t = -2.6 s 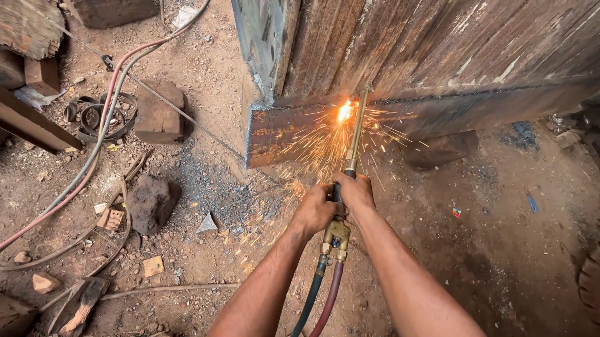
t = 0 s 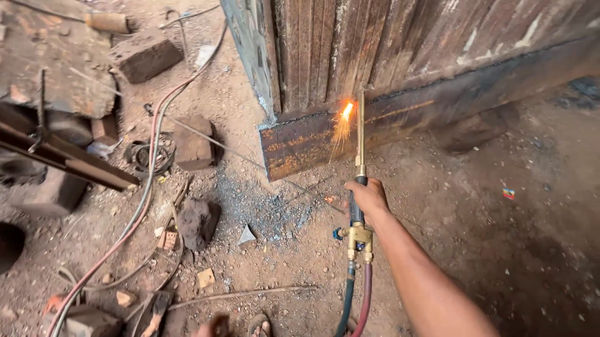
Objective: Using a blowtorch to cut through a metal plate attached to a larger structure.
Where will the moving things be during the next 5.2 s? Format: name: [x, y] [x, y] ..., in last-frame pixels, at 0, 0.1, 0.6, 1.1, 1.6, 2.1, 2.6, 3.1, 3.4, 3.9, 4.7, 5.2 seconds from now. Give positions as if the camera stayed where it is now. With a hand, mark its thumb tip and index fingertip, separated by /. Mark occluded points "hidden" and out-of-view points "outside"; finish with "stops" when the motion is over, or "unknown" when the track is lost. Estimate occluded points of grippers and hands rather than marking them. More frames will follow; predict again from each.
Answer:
brass cutting torch with hoses: [361, 176] [357, 180] [337, 180] [344, 172] [336, 180] [320, 200] [332, 155] [330, 154] [339, 141] stops
left hand: [228, 316]/[224, 304] [226, 287]/[223, 276] [290, 26]/outside [252, 43]/outside [237, 39]/outside [227, 36]/outside [224, 37]/outside [228, 42]/outside [277, 71]/[262, 53] [349, 157]/[331, 142] stops
right hand: [345, 184]/[349, 188] [343, 187]/[349, 193] [325, 193]/[339, 188] [329, 184]/[344, 182] [323, 194]/[338, 189] [316, 216]/[322, 214] [318, 165]/[322, 167] [318, 164]/[320, 165] [327, 149]/[324, 154] [334, 144]/[332, 151] stops

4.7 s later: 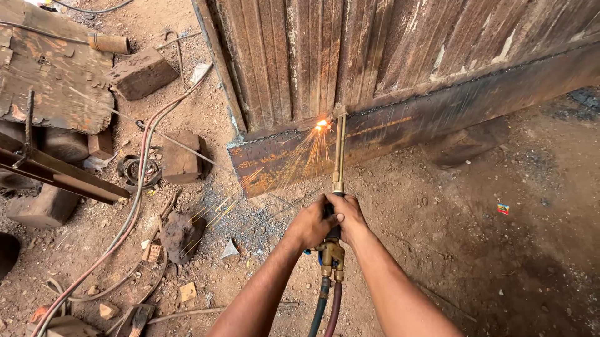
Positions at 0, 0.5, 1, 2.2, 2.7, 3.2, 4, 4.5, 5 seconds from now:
brass cutting torch with hoses: [338, 192] [337, 192] [337, 193] [333, 196] [333, 192] [327, 178] [333, 176] [334, 178] [335, 181]
left hand: [342, 216]/[322, 195] [341, 216]/[322, 196] [341, 217]/[323, 200] [338, 221]/[325, 208] [333, 218]/[321, 202] [325, 195]/[331, 193] [335, 181]/[331, 193] [335, 181]/[331, 196] [330, 178]/[327, 194]
right hand: [329, 194]/[326, 201] [328, 194]/[325, 201] [327, 195]/[326, 202] [324, 197]/[322, 205] [322, 198]/[324, 203] [320, 187]/[327, 181] [333, 192]/[326, 191] [335, 189]/[327, 194] [331, 188]/[326, 196]

